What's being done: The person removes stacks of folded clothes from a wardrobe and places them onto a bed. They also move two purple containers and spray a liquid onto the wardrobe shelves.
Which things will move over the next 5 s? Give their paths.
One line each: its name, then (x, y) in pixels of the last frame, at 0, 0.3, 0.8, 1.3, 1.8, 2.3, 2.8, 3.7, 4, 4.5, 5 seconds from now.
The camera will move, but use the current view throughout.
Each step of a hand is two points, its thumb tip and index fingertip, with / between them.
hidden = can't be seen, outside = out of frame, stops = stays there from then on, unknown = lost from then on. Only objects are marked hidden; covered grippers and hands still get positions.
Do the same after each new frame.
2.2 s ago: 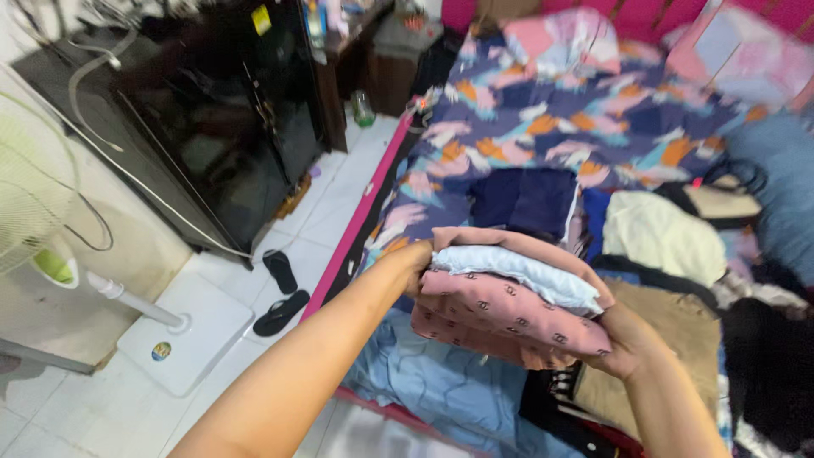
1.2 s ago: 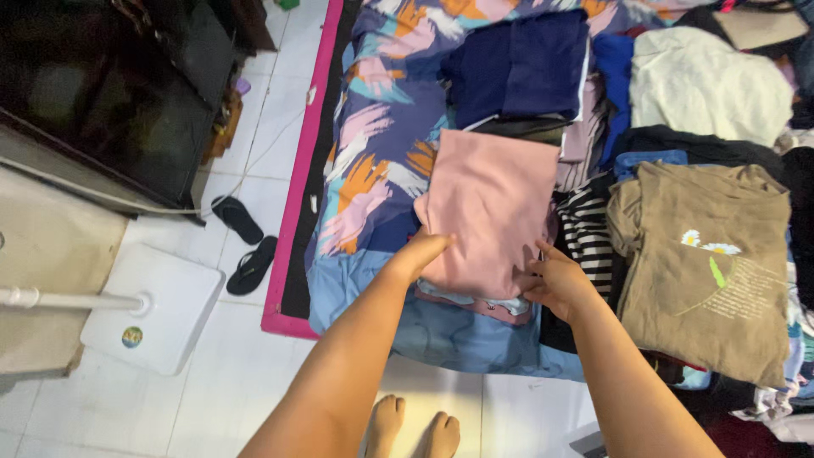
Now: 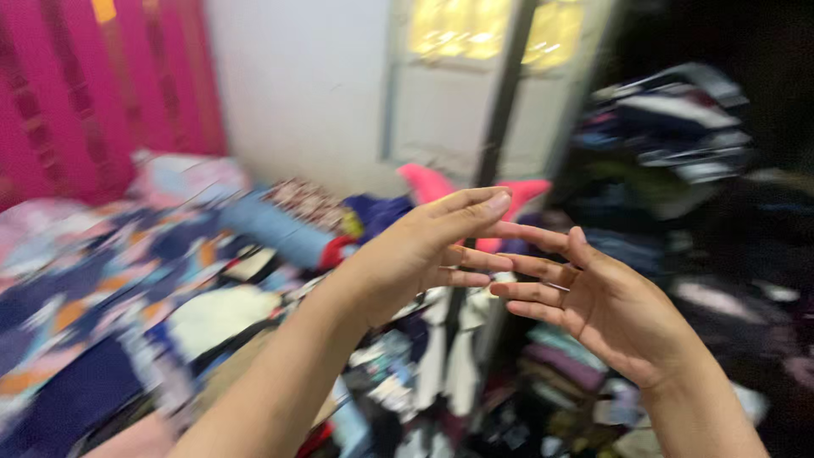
black, brown and blue clothes stack: (680, 79) (680, 79) (680, 79) (690, 62) (672, 54) (692, 55) (688, 69) (709, 56) (730, 60) (813, 134) outside
left hand: (494, 199)/(510, 197) (732, 156)/(679, 163) (694, 103)/(664, 117) (645, 81)/(631, 73) (631, 78)/(633, 75) (660, 49)/(660, 45) (612, 74)/(658, 47) (656, 42)/(680, 34) (664, 39)/(695, 39) (728, 64)/(741, 108) outside
right hand: (580, 226)/(512, 234) (808, 199)/(717, 218) (794, 144)/(767, 145) (712, 91)/(733, 65) (696, 74)/(701, 18) (707, 59)/(742, 12) (728, 27)/(756, 22) (773, 13)/(707, 40) (770, 23)/(726, 41) outside/(777, 103) outside

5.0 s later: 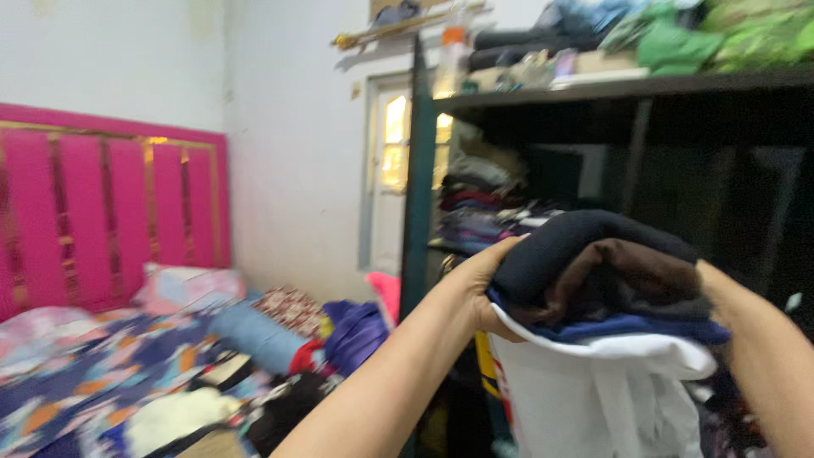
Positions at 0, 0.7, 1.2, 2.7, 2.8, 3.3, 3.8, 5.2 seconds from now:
black, brown and blue clothes stack: (600, 293) outside outside outside outside outside outside hidden
left hand: (548, 236)/(565, 269) (66, 386)/(81, 420) outside outside outside outside (61, 368)/(100, 367) (545, 224)/(539, 236)
right hand: (625, 230)/(593, 247) (214, 336)/(190, 364) (4, 396)/outside outside outside outside (140, 394)/(156, 388) (600, 253)/(600, 250)

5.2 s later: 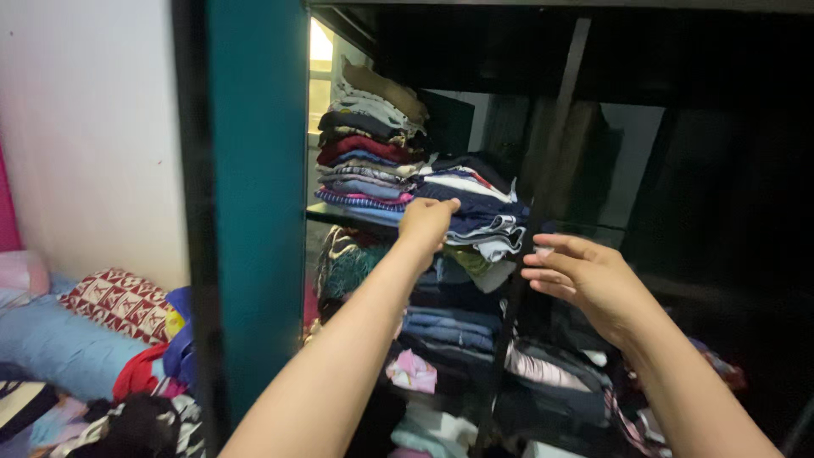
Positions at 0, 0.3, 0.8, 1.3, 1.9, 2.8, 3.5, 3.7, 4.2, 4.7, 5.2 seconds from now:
black and white folded clothes stack: (471, 178) (467, 181) (471, 168) (473, 167) (477, 163) (474, 164) (480, 148) (484, 147) (516, 203) outside hidden
left hand: (458, 201)/(449, 218) (433, 173)/(421, 170) (443, 145)/(425, 159) (437, 154)/(440, 169) (437, 135)/(443, 157) (433, 126)/(457, 142) (432, 102)/(441, 112) (413, 106)/(424, 101) (389, 135)/(435, 149) outside/(237, 442) unknown
right hand: (543, 250)/(537, 240) (508, 205)/(510, 190) (505, 164)/(509, 183) (506, 159)/(520, 173) (515, 168)/(505, 166) (508, 166)/(500, 165) (517, 135)/(502, 138) (528, 123)/(512, 130) (562, 185)/(533, 178) (550, 331)/(506, 326) outside

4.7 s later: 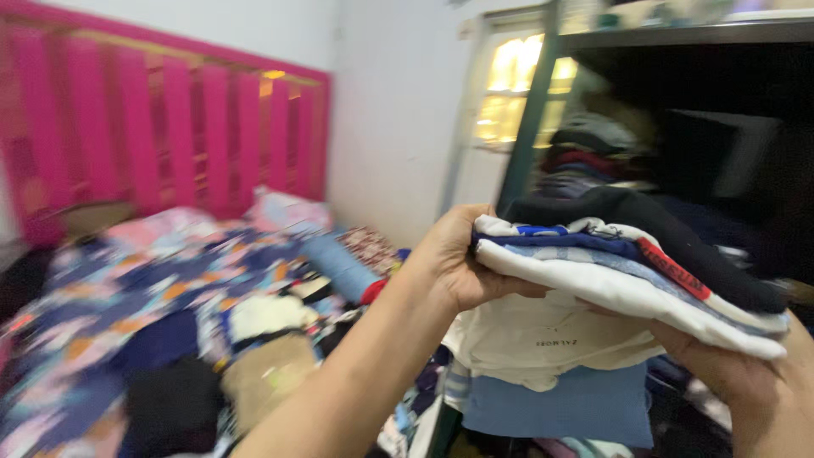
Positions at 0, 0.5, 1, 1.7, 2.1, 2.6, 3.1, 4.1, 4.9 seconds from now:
black and white folded clothes stack: (623, 274) (356, 306) (238, 286) (257, 301) (270, 348) (273, 350) (260, 332) (260, 332) hidden
left hand: (494, 212)/(528, 231) (233, 266)/(273, 267) (155, 264)/(172, 263) (218, 315)/(218, 305) (242, 363)/(239, 354) (240, 369)/(237, 357) (243, 316)/(245, 301) (574, 232)/(589, 224) (664, 204)/(666, 192)
right hand: (712, 274)/(678, 266) (438, 271)/(421, 273) (298, 263)/(292, 268) (290, 300)/(283, 303) (296, 344)/(297, 338) (299, 352)/(303, 348) (316, 314)/(323, 310) (637, 261)/(636, 253) (784, 243)/(778, 234)

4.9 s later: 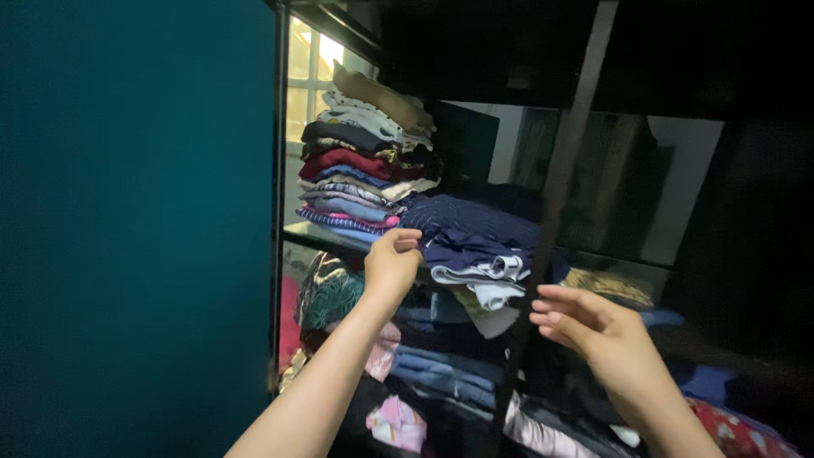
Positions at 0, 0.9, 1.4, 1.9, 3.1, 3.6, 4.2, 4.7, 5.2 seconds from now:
navy knit and orange clothes stack: (471, 223) (494, 221) (502, 225) (487, 243) (445, 200) (436, 301) outside hidden hidden
left hand: (416, 253)/(416, 234) (447, 209)/(445, 186) (437, 204)/(439, 180) (430, 218)/(425, 178) (338, 158)/(382, 159) (246, 262)/(320, 251) unknown
right hand: (551, 313)/(540, 292) (492, 235)/(494, 234) (558, 226)/(538, 217) (514, 214)/(504, 218) (505, 153)/(512, 150) (536, 285)/(514, 290) outside unknown

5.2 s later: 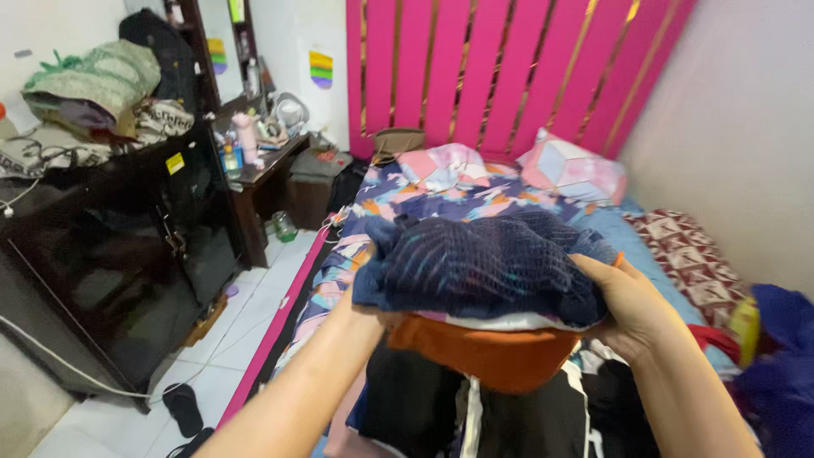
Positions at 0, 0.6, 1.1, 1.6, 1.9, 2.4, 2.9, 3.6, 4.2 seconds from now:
navy knit and orange clothes stack: (486, 286) (489, 239) (503, 275) (510, 289) (507, 288) (502, 291) (502, 291) (502, 291) hidden
left hand: (402, 211)/(441, 221) (439, 197)/(456, 201) (466, 260)/(476, 264) (466, 272)/(475, 279) (458, 273)/(462, 290) (500, 239)/(506, 258) (509, 252)/(540, 270) unknown
right hand: (571, 256)/(562, 249) (535, 215)/(533, 206) (530, 282)/(546, 276) (548, 320)/(550, 314) (543, 318)/(557, 318) (553, 278)/(554, 278) (642, 341)/(632, 334) unknown

